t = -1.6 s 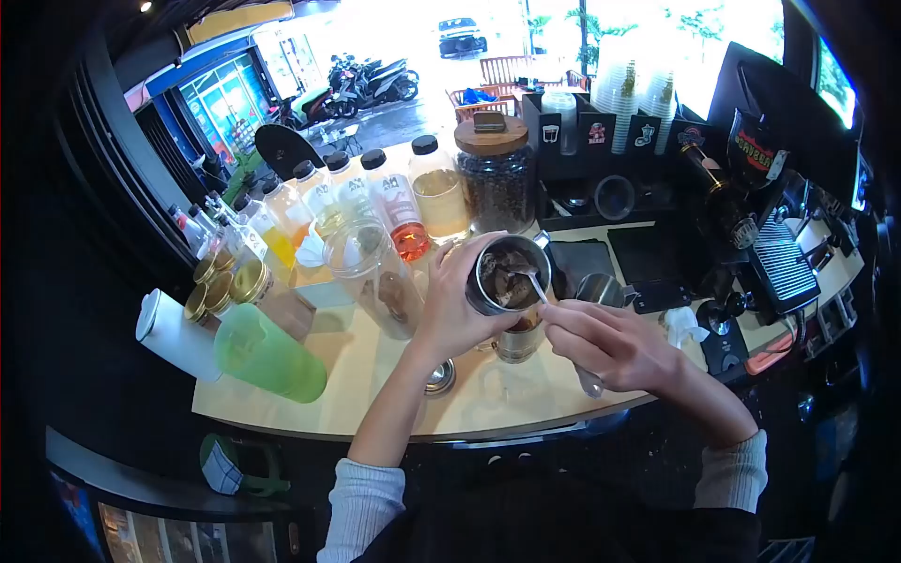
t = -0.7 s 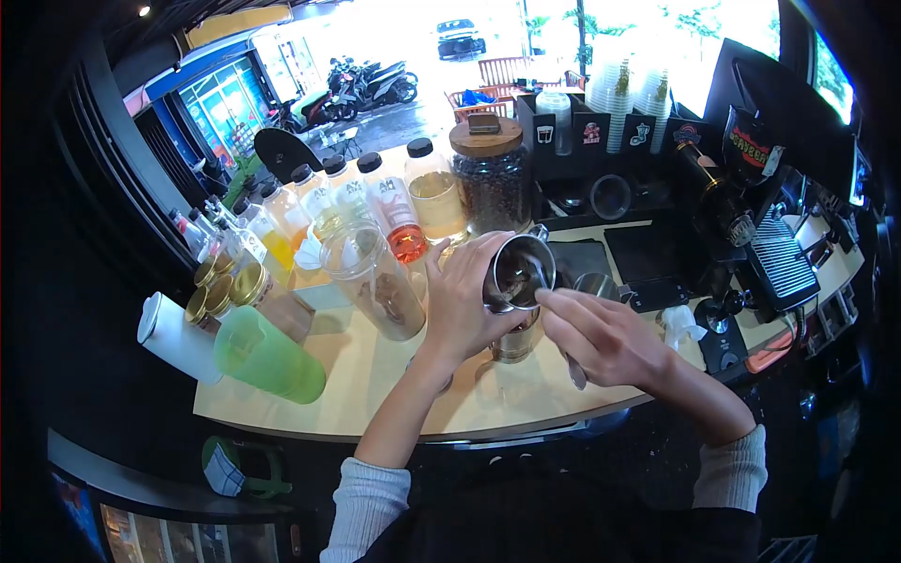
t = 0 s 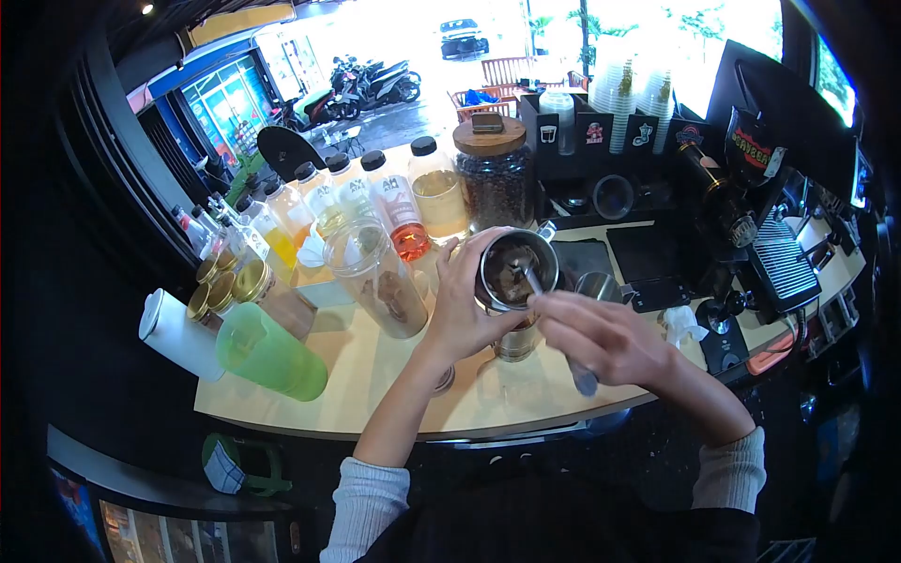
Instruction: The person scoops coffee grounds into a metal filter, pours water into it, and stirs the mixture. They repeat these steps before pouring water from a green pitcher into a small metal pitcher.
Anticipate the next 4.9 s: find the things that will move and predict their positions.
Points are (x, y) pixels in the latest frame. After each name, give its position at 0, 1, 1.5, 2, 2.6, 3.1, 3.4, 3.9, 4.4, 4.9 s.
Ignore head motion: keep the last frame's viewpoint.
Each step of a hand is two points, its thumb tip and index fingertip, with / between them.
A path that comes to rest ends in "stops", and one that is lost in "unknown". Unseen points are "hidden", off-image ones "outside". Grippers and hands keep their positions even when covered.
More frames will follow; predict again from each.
metal coffee drip filter: (517, 272) (513, 276) (512, 278) (510, 279) (511, 289) (514, 296) stops
metal spoon: (549, 312) (561, 302) (565, 291) (570, 266) (568, 260) (549, 279) (531, 276) (492, 264) (463, 246) (463, 247)
small metal pitcher: (595, 289) (595, 289) (595, 289) (595, 289) (595, 289) (595, 289) (595, 289) (594, 307) (603, 293) (578, 242)
left hand: (528, 311)/(505, 233) (521, 321)/(509, 238) (520, 319)/(513, 240) (516, 318)/(511, 239) (521, 329)/(507, 252) (521, 313)/(500, 251) (516, 291)/(516, 274) (497, 266)/(488, 263) (470, 245)/(458, 249) (469, 246)/(454, 251)
right hand: (561, 351)/(548, 321) (563, 328)/(557, 317) (572, 297)/(560, 303) (587, 255)/(568, 276) (573, 251)/(554, 260) (541, 279)/(537, 279) (529, 296)/(529, 273) (625, 300)/(623, 297) (634, 276)/(634, 285) (606, 206)/(619, 217)

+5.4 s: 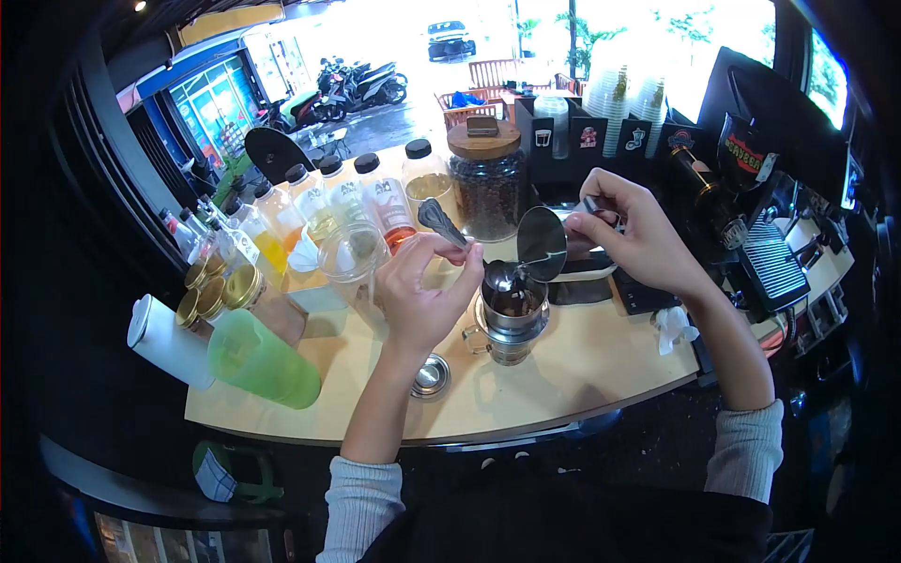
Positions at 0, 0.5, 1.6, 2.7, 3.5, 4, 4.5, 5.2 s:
metal spoon: (469, 251) (460, 257) (470, 266) (473, 270) (473, 272) (477, 274) (482, 280) (499, 281)
small metal pitcher: (565, 243) (567, 244) (579, 240) (577, 237) (562, 252) (579, 267) (607, 288) (565, 305)
left hand: (472, 248)/(458, 256) (464, 254)/(451, 262) (472, 266)/(461, 273) (476, 271)/(464, 279) (477, 272)/(466, 281) (481, 272)/(470, 281) (484, 278)/(472, 277) (498, 280)/(487, 274)
right hand: (571, 221)/(595, 219) (572, 219)/(595, 216) (582, 216)/(607, 212) (574, 216)/(600, 210) (559, 234)/(588, 225) (581, 247)/(609, 240) (639, 256)/(645, 268) (587, 291)/(590, 291)

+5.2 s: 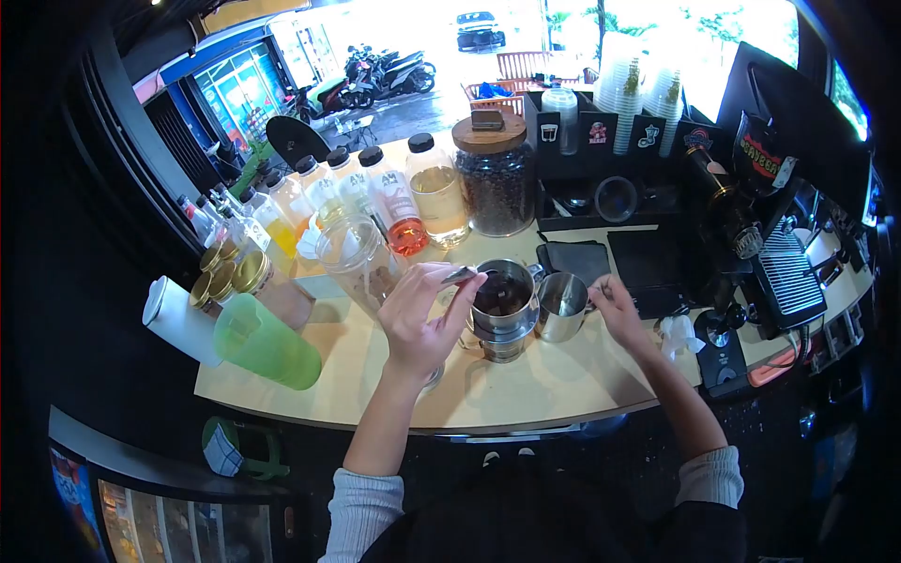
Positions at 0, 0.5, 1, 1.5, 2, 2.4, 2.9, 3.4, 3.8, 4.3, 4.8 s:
metal coffee drip filter: (503, 298) (503, 298) (498, 296) (499, 293) (496, 284) (496, 284) (493, 283) (497, 286) (498, 284) stops
metal spoon: (476, 280) (530, 282) (534, 314) (531, 312) (530, 306) (535, 297) (539, 302) (551, 292) (552, 291) (550, 275) (557, 280)
left hand: (475, 278)/(462, 273) (515, 301)/(497, 259) (522, 326)/(494, 275) (521, 326)/(495, 268) (516, 318)/(491, 259) (506, 320)/(489, 251) (496, 324)/(492, 246) (496, 327)/(499, 246) (495, 325)/(500, 248) (498, 319)/(492, 243) (508, 318)/(496, 244)
right hand: (588, 293)/(591, 293) (538, 298)/(521, 280) (554, 342)/(539, 319) (556, 335)/(530, 313) (553, 337)/(529, 319) (547, 332)/(540, 314) (566, 321)/(557, 313) (582, 288)/(567, 294) (582, 272)/(563, 289) (571, 275)/(557, 268) (564, 291)/(563, 269)

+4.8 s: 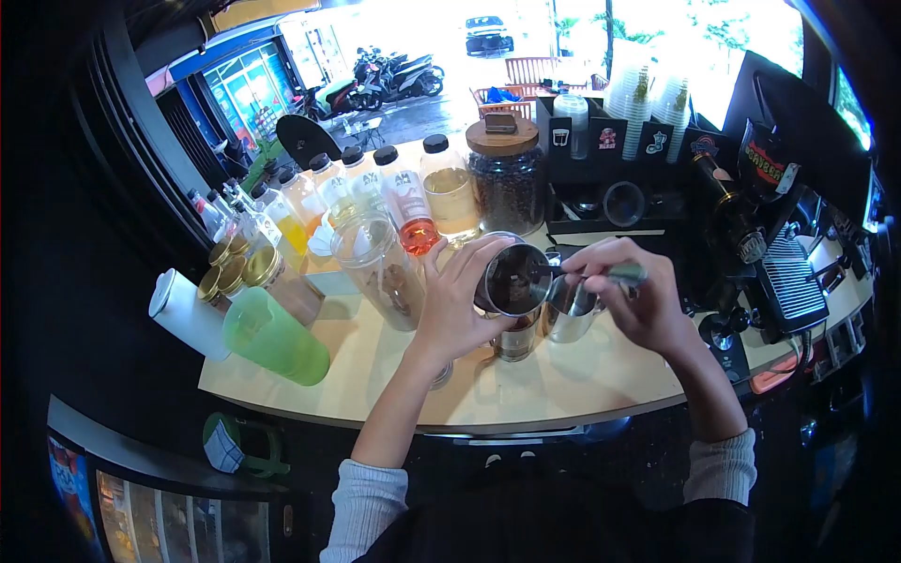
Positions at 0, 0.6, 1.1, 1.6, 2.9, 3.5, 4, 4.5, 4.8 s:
metal spoon: (572, 276) (574, 288) (572, 306) (568, 313) (566, 288) (542, 274) (539, 255) (552, 251) (553, 279)
right hand: (578, 287)/(578, 265) (584, 302)/(586, 289) (574, 324)/(578, 307) (580, 344)/(579, 327) (567, 287)/(574, 272) (535, 266)/(531, 239) (515, 253)/(537, 237) (545, 244)/(557, 239) (540, 285)/(552, 265)

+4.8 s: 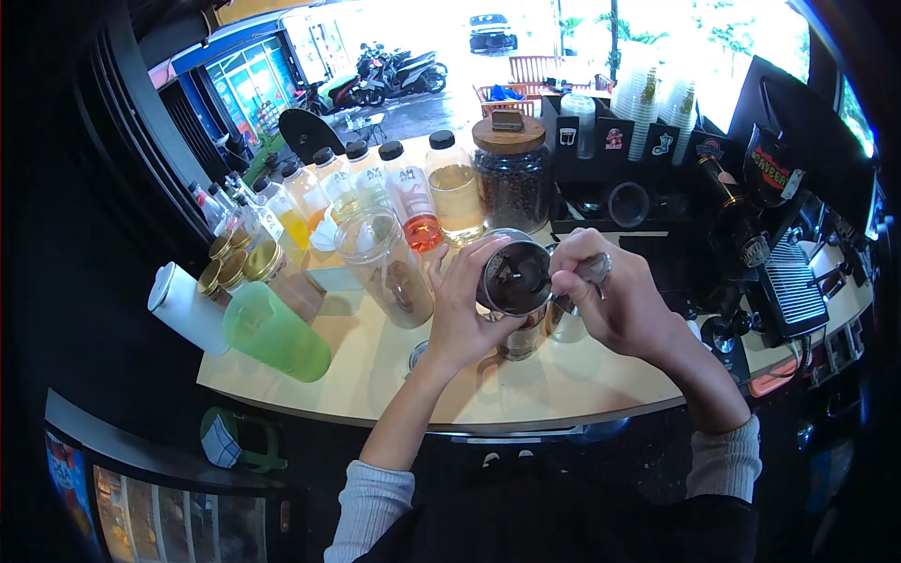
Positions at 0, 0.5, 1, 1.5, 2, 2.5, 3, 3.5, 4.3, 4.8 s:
metal spoon: (563, 279) (556, 289) (538, 301) (551, 310) (565, 302) (564, 302) (553, 314) (555, 315) (597, 270) (573, 272)
right hand: (550, 284)/(563, 264) (536, 304)/(553, 279) (550, 340)/(538, 311) (554, 332)/(546, 313) (574, 325)/(568, 304) (574, 328)/(569, 308) (573, 359)/(559, 336) (576, 348)/(556, 330) (615, 280)/(608, 270) (570, 276)/(564, 259)

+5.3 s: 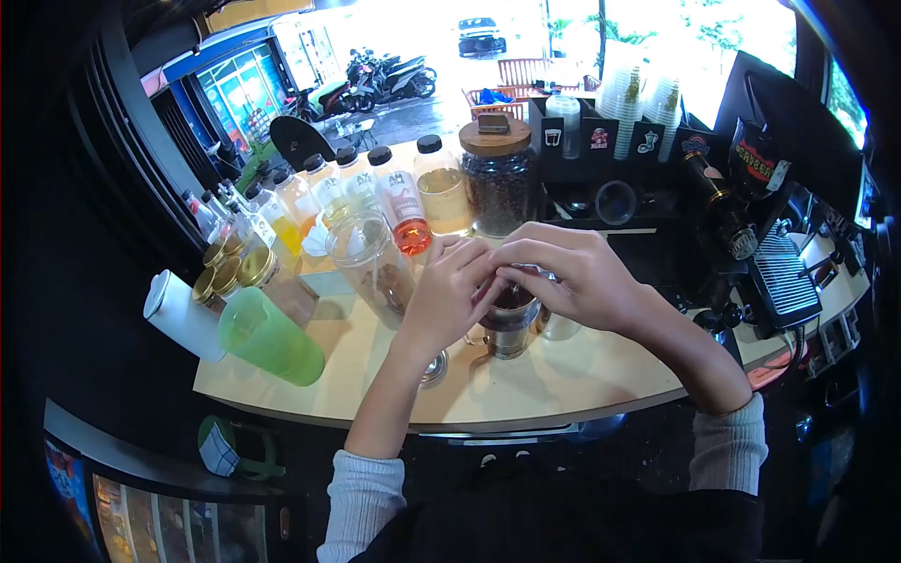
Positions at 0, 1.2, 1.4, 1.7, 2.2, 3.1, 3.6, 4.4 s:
metal spoon: (503, 272) (453, 250) (456, 252) stops
small metal pitcher: (562, 321) (590, 255) (579, 229) (549, 221) (538, 226) (541, 226) (547, 234) (553, 238)
left hand: (505, 278)/(505, 257) (461, 251)/(466, 235) (462, 252)/(467, 235) (463, 254)/(468, 235) (462, 255)/(467, 238) (461, 260)/(466, 241) stops
right hand: (513, 280)/(497, 258) (619, 224)/(626, 236) (601, 196)/(613, 205) (557, 193)/(571, 196) (538, 204)/(563, 197) (537, 205)/(563, 195) (549, 214)/(580, 203) (558, 217)/(586, 209)

